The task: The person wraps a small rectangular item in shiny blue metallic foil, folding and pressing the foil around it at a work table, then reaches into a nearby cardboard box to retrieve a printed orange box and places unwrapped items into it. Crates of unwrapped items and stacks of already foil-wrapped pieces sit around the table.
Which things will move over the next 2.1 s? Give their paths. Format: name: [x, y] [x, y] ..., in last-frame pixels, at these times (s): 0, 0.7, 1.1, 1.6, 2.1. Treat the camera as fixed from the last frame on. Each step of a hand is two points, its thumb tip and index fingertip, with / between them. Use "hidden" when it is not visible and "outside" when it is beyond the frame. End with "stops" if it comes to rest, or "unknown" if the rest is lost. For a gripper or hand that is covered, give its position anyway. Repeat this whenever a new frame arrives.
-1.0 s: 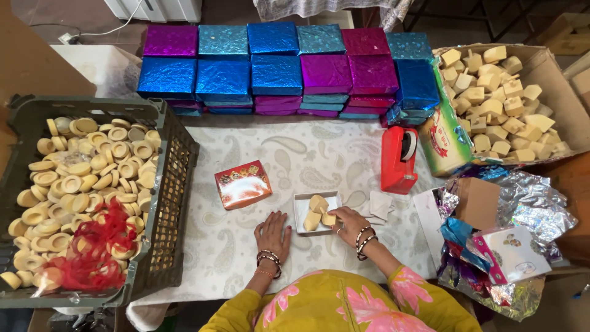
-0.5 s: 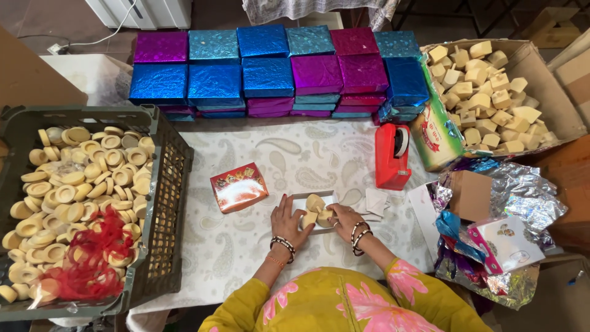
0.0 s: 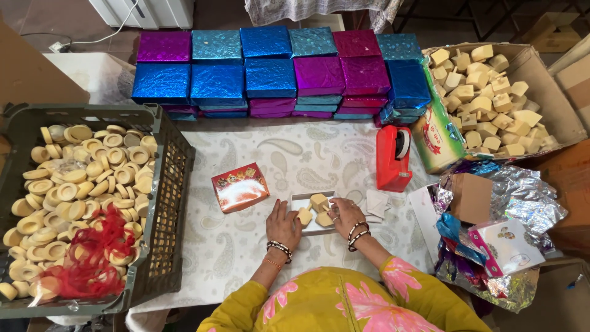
left hand: [299, 221]/[296, 213] [308, 224]/[295, 213] [309, 223]/[297, 201] [314, 222]/[310, 201] [263, 203]/[245, 168]
right hand: [331, 213]/[332, 204] [331, 202]/[330, 200] [333, 207]/[329, 204] [327, 217]/[327, 214] [337, 230]/[334, 221]

